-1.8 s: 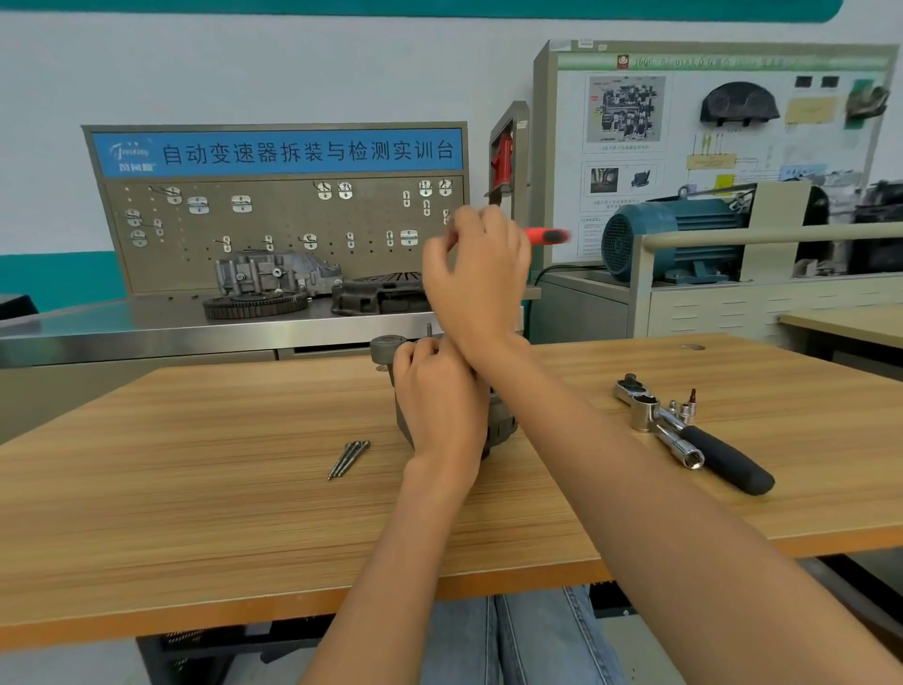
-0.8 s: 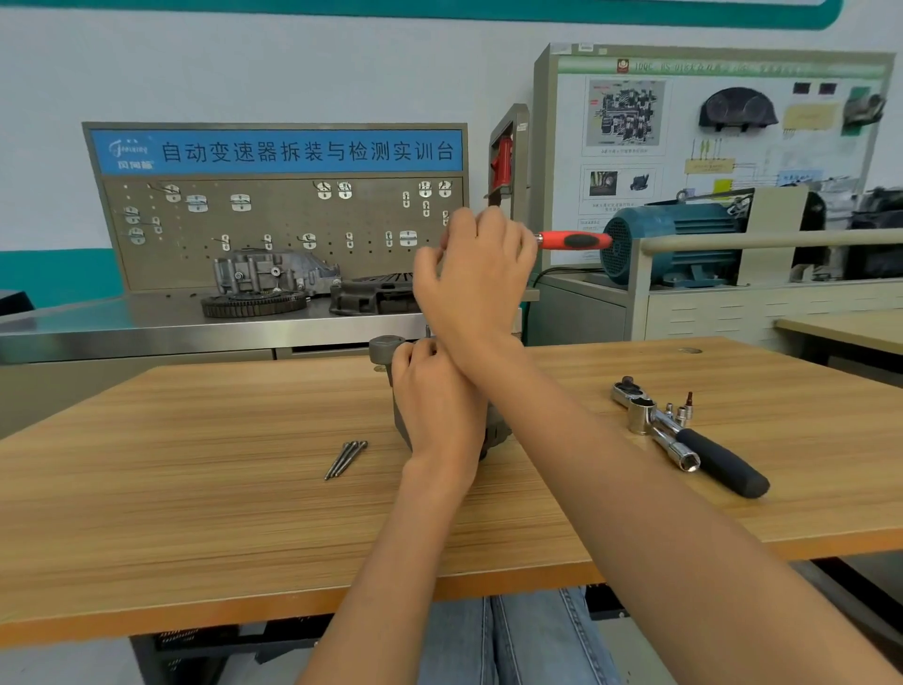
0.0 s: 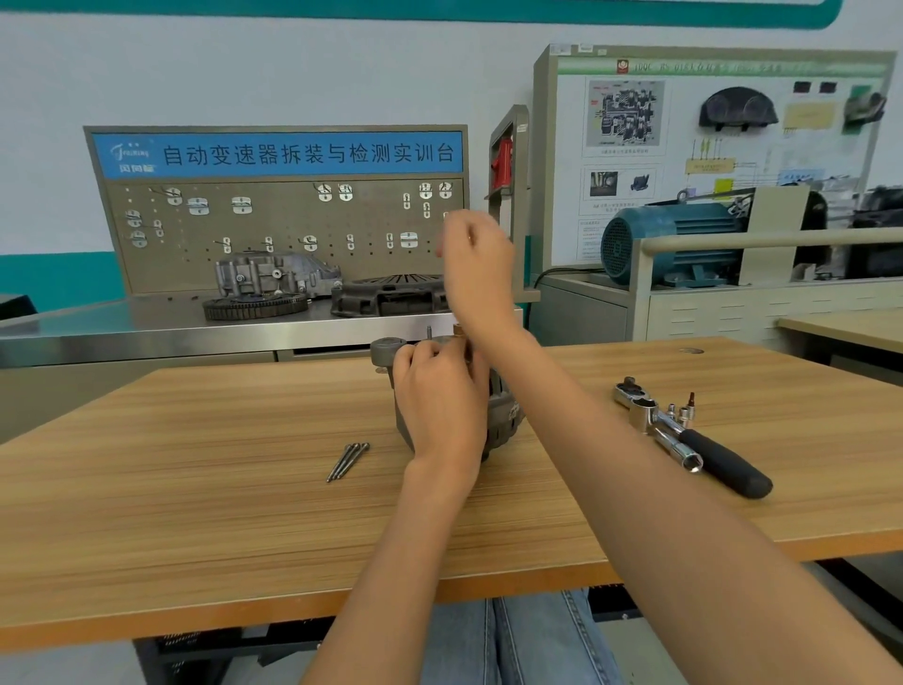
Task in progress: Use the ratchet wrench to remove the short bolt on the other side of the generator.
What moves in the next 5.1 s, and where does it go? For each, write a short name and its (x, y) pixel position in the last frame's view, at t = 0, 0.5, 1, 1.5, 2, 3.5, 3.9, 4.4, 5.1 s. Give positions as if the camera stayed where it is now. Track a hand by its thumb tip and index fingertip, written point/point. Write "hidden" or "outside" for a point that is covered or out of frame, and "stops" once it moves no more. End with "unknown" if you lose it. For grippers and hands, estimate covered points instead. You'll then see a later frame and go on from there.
red-handled ratchet wrench: (482, 243) (442, 245) (548, 242) (452, 243) (551, 236) (538, 238) (444, 240) (438, 241) (414, 239)
left hand: (463, 354)/(464, 369) (475, 334)/(465, 348) (447, 368)/(464, 375) (476, 333)/(467, 353) (453, 360)/(466, 370) (458, 366)/(465, 375) (471, 350)/(464, 359) (481, 344)/(468, 361) (480, 336)/(468, 353)
right hand: (450, 224)/(444, 254) (457, 210)/(459, 238) (446, 250)/(452, 249) (477, 199)/(461, 244) (432, 248)/(448, 247) (436, 234)/(436, 256) (466, 205)/(450, 242) (505, 198)/(490, 237) (486, 198)/(483, 231)

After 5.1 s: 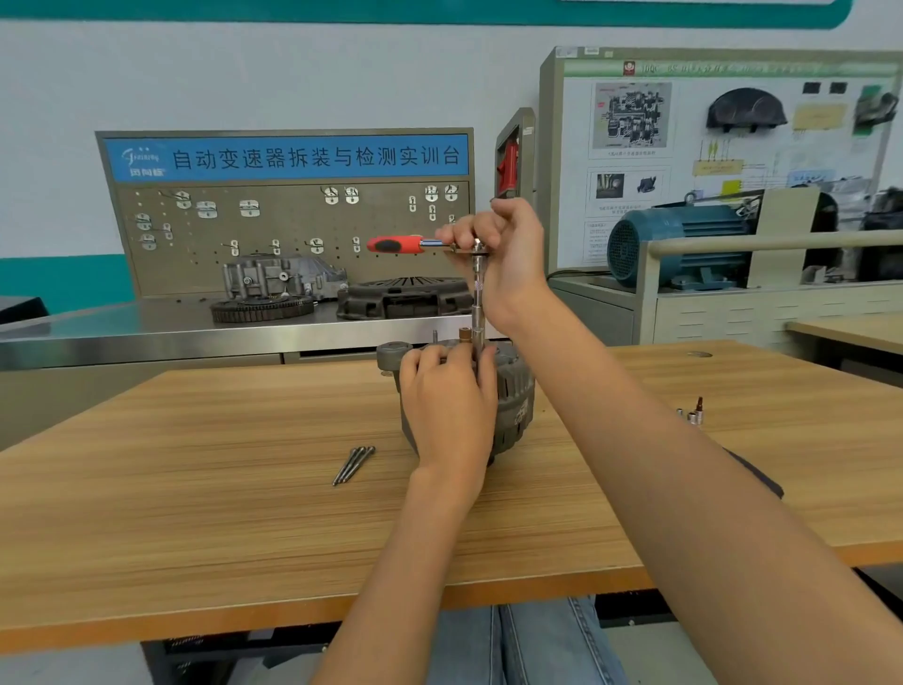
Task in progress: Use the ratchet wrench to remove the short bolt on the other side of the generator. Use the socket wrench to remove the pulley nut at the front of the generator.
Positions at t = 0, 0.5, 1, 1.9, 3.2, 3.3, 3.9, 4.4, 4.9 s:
red-handled ratchet wrench: (420, 244) (528, 233) (552, 241) (391, 254) (541, 236) (538, 234) (638, 325) (618, 392) (602, 447)
slim chrome socket with extension: (478, 311) hidden hidden hidden hidden hidden (534, 327) (544, 455) (534, 481)
left hand: (486, 340)/(474, 358) (476, 353)/(471, 364) (460, 365)/(472, 375) (465, 359)/(469, 370) (451, 363)/(469, 380) (456, 361)/(469, 382) (486, 345)/(475, 362) (493, 344)/(473, 344) (492, 350)/(482, 356)
right hand: (492, 203)/(489, 236) (464, 207)/(461, 249) (432, 253)/(452, 256) (413, 213)/(410, 261) (426, 256)/(436, 251) (446, 258)/(439, 233) (571, 273)/(570, 266) (540, 406)/(533, 402) (530, 418)/(526, 407)

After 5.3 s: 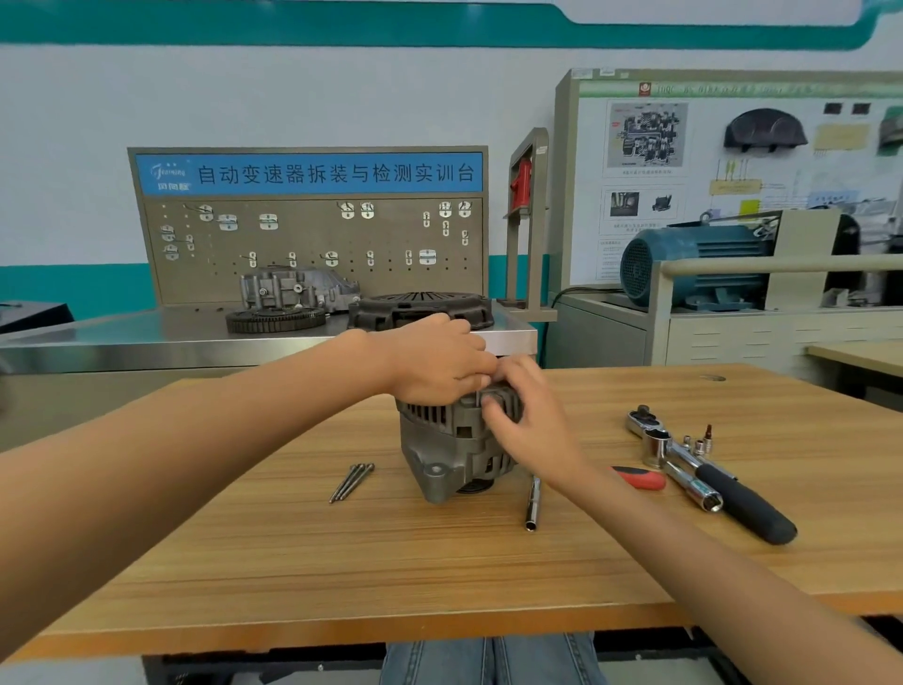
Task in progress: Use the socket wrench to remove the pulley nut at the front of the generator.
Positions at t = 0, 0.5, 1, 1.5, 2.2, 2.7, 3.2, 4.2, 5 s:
red-handled ratchet wrench: (617, 475) (617, 475) (617, 475) (623, 476) (611, 303) (577, 277) (577, 285) (568, 273) (572, 274)
slim chrome socket with extension: (533, 503) (533, 503) (533, 503) (535, 502) (501, 336) (480, 339) (483, 329) (478, 337) (478, 338)
left hand: (495, 374)/(491, 376) (493, 378)/(477, 388) (494, 375)/(470, 389) (498, 384)/(474, 381) (479, 391)/(486, 379) (479, 387)/(481, 386) (483, 366)/(499, 346) (482, 363)/(502, 343) (504, 355)/(475, 349)
right hand: (479, 393)/(476, 384) (467, 392)/(477, 400) (492, 388)/(493, 379) (518, 456)/(545, 466) (508, 254)/(532, 281) (473, 255)/(496, 271) (475, 255)/(490, 273) (460, 264)/(484, 280) (465, 260)/(491, 280)

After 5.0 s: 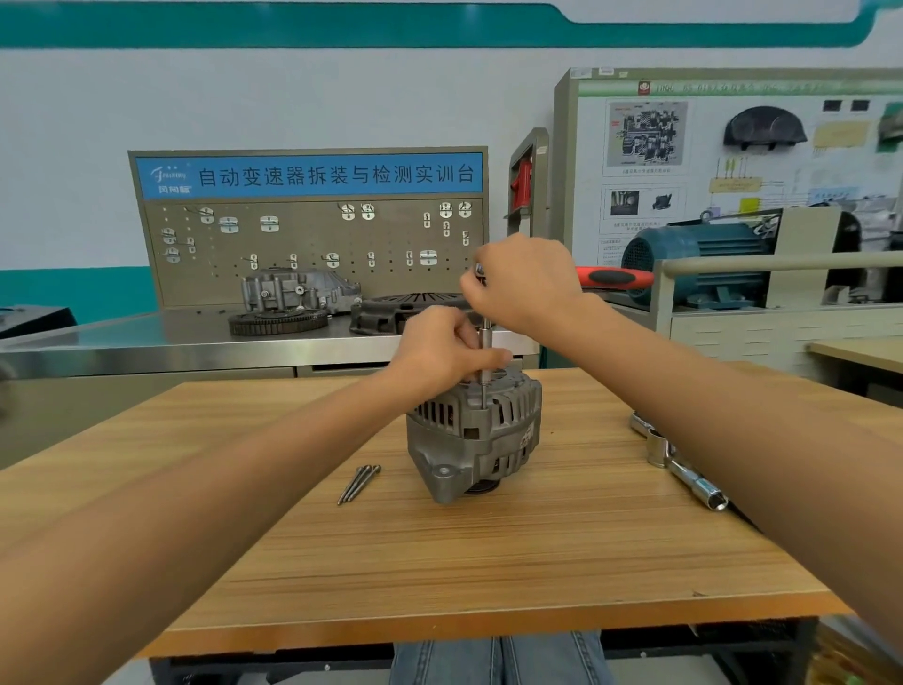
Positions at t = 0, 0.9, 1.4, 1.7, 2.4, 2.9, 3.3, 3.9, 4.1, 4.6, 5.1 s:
red-handled ratchet wrench: (578, 277) (596, 268) (638, 302) (637, 395) (634, 423) (599, 408) (579, 407) (677, 380) (668, 471) (652, 492) (663, 486)
slim chrome socket with extension: (485, 340) (494, 340) (516, 327) (539, 356) (546, 379) (543, 357) (541, 336) (563, 327) (570, 360) (587, 430) (601, 487)
steel bolt: (483, 395) (488, 393) (385, 332) (349, 464) (348, 482) stops
left hand: (510, 356)/(481, 351) (489, 387)/(491, 386) (388, 299)/(394, 305) (356, 435)/(351, 445) (355, 455)/(356, 450) (550, 339)/(540, 352) (540, 335)/(539, 343) (565, 325)/(559, 341) (615, 406)/(608, 426) (609, 451)/(600, 473) (611, 454)/(595, 445)
right hand: (471, 263)/(497, 282) (485, 258)/(509, 272) (540, 256)/(558, 281) (570, 326)/(579, 338) (575, 356)/(582, 365) (557, 315)/(552, 337) (554, 337)/(532, 337) (629, 323)/(628, 325) (620, 432)/(624, 424) (634, 460)/(638, 471) (664, 444)/(666, 447)

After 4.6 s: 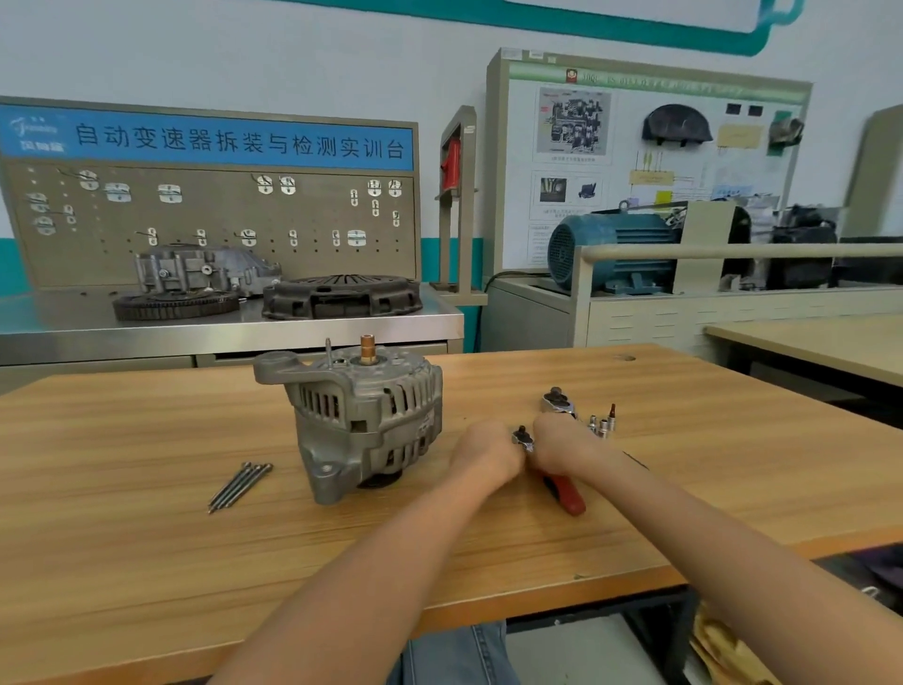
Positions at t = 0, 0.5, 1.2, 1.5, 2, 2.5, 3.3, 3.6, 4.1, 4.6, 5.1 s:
slim chrome socket with extension: (487, 416) (505, 472) (543, 466) stops
large chrome socket: (560, 430) (560, 430) (560, 430) (561, 424) (533, 371) (445, 353) (331, 327) (435, 289) (497, 346) (460, 355) (473, 341)
thick chrome extension bar: (591, 466) (591, 466) (605, 469) (604, 470) (602, 407) (489, 364) (356, 356) (451, 346) (492, 394) (443, 400) (455, 394)
left hand: (514, 436)/(506, 458) (516, 438)/(503, 430) (531, 435)/(528, 453) (567, 423)/(553, 401) (557, 368)/(543, 373) (445, 315)/(460, 345) (334, 300)/(342, 338) (274, 279)/(248, 272) (263, 324)/(323, 366) (285, 358)/(318, 363) (299, 341)/(341, 378)
right hand: (537, 443)/(540, 454) (565, 426)/(566, 429) (576, 443)/(584, 442) (576, 436)/(585, 443) (578, 378)/(574, 398) (460, 331)/(459, 376) (361, 312)/(364, 356) (418, 295)/(429, 334) (467, 374)/(456, 371) (426, 372)/(409, 380) (428, 370)/(423, 385)

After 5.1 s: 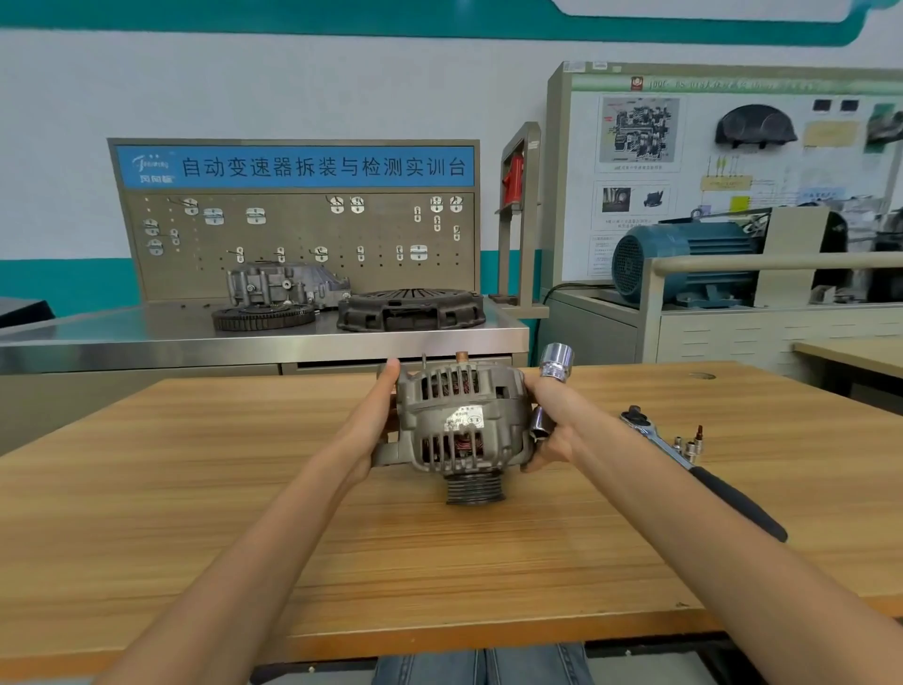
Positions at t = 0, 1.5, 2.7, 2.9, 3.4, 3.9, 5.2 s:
large chrome socket: (557, 359) (538, 340) (476, 445) stops
thick chrome extension bar: (545, 411) (534, 369) (492, 488) (481, 478) (474, 485) hidden (491, 475)
left hand: (394, 356)/(428, 391) (406, 373)/(418, 366) (488, 459)/(485, 506) (499, 465)/(482, 508) (496, 466)/(497, 479) (494, 438)/(506, 463) (498, 440)/(511, 455)
right hand: (510, 385)/(505, 400) (503, 372)/(500, 364) (477, 457)/(467, 473) (471, 449)/(447, 453) (480, 417)/(465, 451) (459, 403)/(444, 452) (580, 410)/(593, 429)

